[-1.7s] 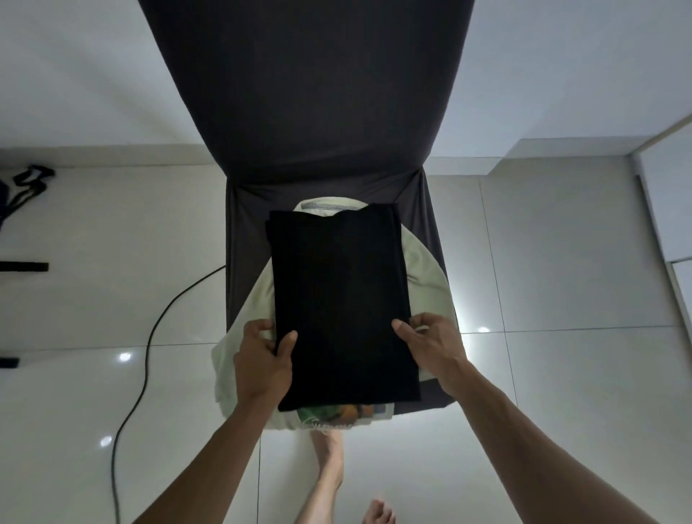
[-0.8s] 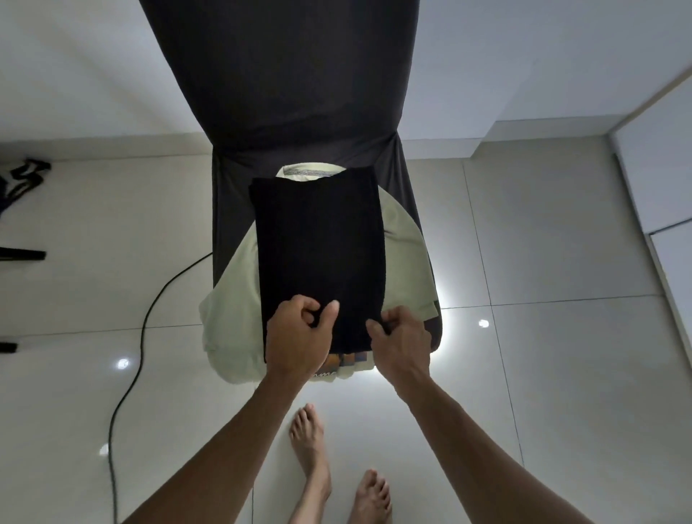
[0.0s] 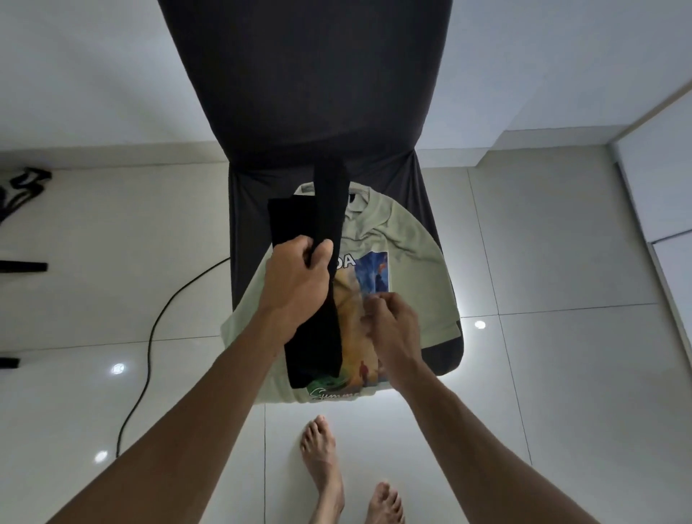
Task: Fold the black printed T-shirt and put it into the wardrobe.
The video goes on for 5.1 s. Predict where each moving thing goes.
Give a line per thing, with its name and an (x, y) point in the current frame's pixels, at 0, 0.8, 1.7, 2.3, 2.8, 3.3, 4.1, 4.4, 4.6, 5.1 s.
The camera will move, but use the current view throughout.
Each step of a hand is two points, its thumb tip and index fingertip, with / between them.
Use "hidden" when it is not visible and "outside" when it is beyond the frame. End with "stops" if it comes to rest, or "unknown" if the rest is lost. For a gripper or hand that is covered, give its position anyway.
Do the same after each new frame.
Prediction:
black printed T-shirt: (320, 287) (326, 213) (340, 281) (342, 278) (339, 268) (337, 273) (341, 280) (341, 280) (342, 278) (339, 273)
left hand: (326, 239)/(317, 269) (237, 137)/(249, 161) (303, 315)/(291, 339) (293, 206)/(287, 221) (307, 222)/(295, 206) (316, 315)/(297, 287) (304, 338)/(297, 355) (300, 286)/(293, 296) (295, 261)/(293, 273) (311, 243)/(306, 236)
right hand: (372, 298)/(361, 305) (371, 169)/(367, 169) (398, 299)/(406, 307) (381, 195)/(388, 208) (367, 216)/(373, 194) (368, 296)/(384, 268) (401, 330)/(410, 329) (390, 278)/(395, 298) (390, 254)/(388, 273) (376, 240)/(377, 244)

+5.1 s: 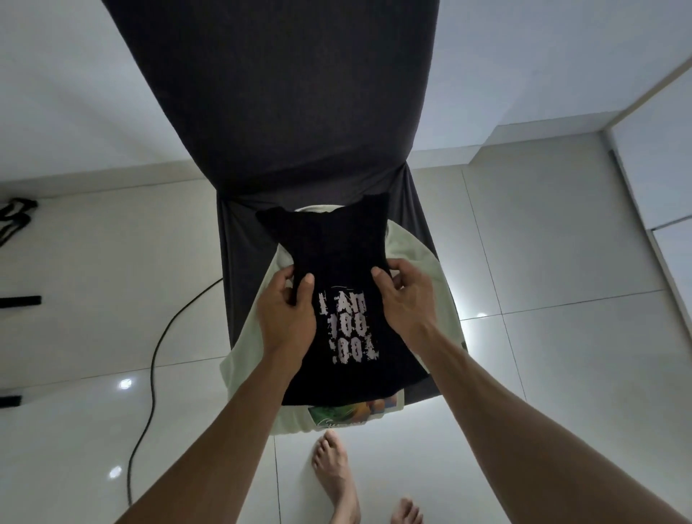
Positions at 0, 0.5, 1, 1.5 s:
black printed T-shirt: (339, 304) (611, 307) outside outside
left hand: (308, 276)/(303, 267) (590, 226)/(568, 209) outside outside
right hand: (376, 266)/(376, 269) outside outside unknown

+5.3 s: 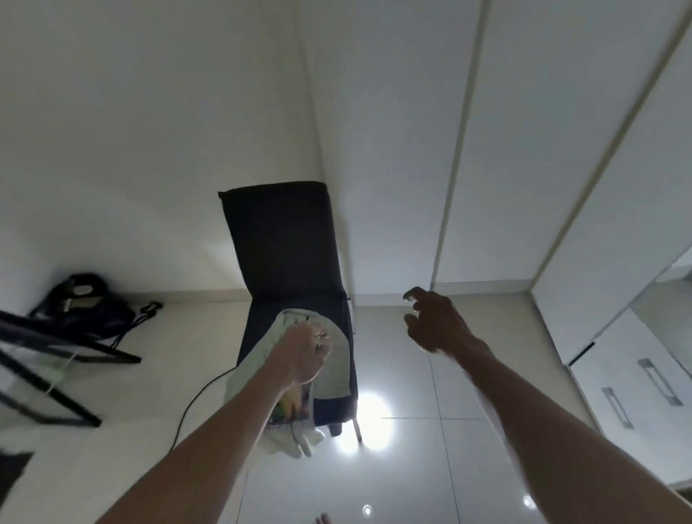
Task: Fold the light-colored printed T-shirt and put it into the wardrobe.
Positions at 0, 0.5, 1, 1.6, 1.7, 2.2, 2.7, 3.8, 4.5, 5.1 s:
light green printed T-shirt: (294, 380) (294, 380) (296, 376) (279, 363) (274, 361) (223, 370) (131, 388) outside (20, 365) (96, 469)
left hand: (327, 343)/(326, 336) (248, 335)/(248, 335) (278, 332)/(266, 328) (254, 324)/(246, 324) (246, 329)/(238, 330) (170, 272)/(199, 321) (79, 216)/(100, 234) outside outside outside
right hand: (409, 319)/(402, 299) (311, 315)/(310, 307) (316, 331)/(322, 315) (300, 306)/(304, 312) (293, 304)/(301, 311) (187, 275)/(183, 290) (109, 276)/(112, 238) (41, 200)/(91, 221) (121, 249)/(155, 266) (214, 377)/(233, 383)

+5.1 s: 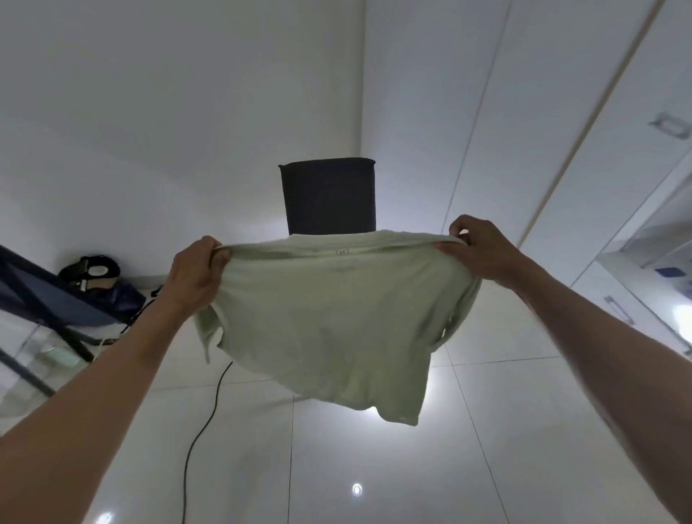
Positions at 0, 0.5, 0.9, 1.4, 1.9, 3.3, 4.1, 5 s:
light green printed T-shirt: (341, 319) (363, 377) (356, 355) (344, 305) (345, 302) (335, 302) (329, 315) (332, 316)
left hand: (222, 249)/(217, 257) (224, 343)/(228, 332) (261, 336)/(261, 335) (280, 299)/(286, 302) (286, 279)/(288, 281) (285, 326)/(304, 311) (289, 330)/(296, 329) (283, 336)/(296, 332)
right hand: (436, 245)/(453, 245) (449, 315)/(457, 312) (434, 307)/(434, 313) (399, 283)/(401, 277) (382, 269)/(383, 268) (311, 328)/(323, 322) (290, 370)/(311, 359) (283, 367)/(308, 369)

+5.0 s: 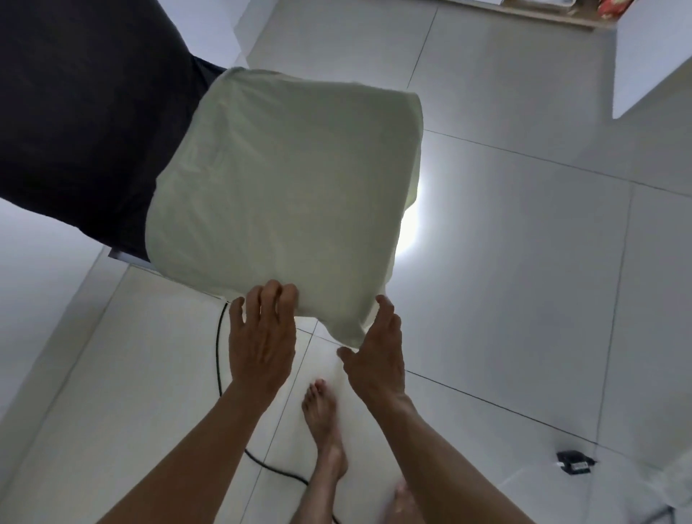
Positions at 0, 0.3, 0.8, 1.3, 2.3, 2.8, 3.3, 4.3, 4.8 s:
light green printed T-shirt: (292, 194) (293, 204) (300, 194) (303, 162) (293, 145) (283, 150) (281, 148) (298, 152) (287, 149)
left hand: (272, 327)/(282, 293) (281, 310)/(287, 292) (320, 299)/(320, 284) (175, 220)/(185, 214) (202, 199)/(189, 182) (168, 202)/(149, 186) (163, 183)/(147, 173) (200, 154)/(191, 165) (168, 171)/(152, 179)
right hand: (343, 350)/(376, 298) (371, 344)/(376, 302) (402, 307)/(390, 297) (429, 291)/(411, 271) (264, 153)/(280, 155) (275, 153)/(285, 153) (271, 129)/(292, 141) (242, 109)/(252, 113) (267, 75)/(278, 76)

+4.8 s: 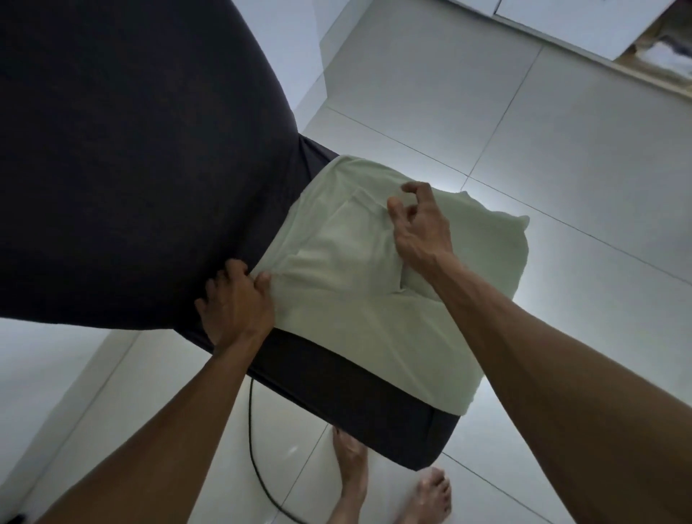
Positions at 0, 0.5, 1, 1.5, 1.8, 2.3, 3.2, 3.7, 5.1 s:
light green printed T-shirt: (395, 276) (398, 281) (421, 287) (401, 278) (396, 274) (397, 281) (396, 275) (391, 273) (452, 266)
left hand: (264, 273)/(245, 276) (440, 329)/(432, 279) (422, 307)/(379, 274) (377, 302)/(329, 246) (362, 310)/(303, 245) (370, 248)/(396, 230) (316, 280)/(319, 261) (317, 255)/(328, 250) (520, 204)/(497, 199)
right hand: (392, 197)/(399, 190) (487, 340)/(499, 343) (502, 340)/(487, 305) (409, 261)/(429, 239) (389, 231)/(404, 233) (387, 263)/(397, 239) (391, 312)/(401, 291) (407, 309)/(409, 298) (526, 204)/(533, 217)

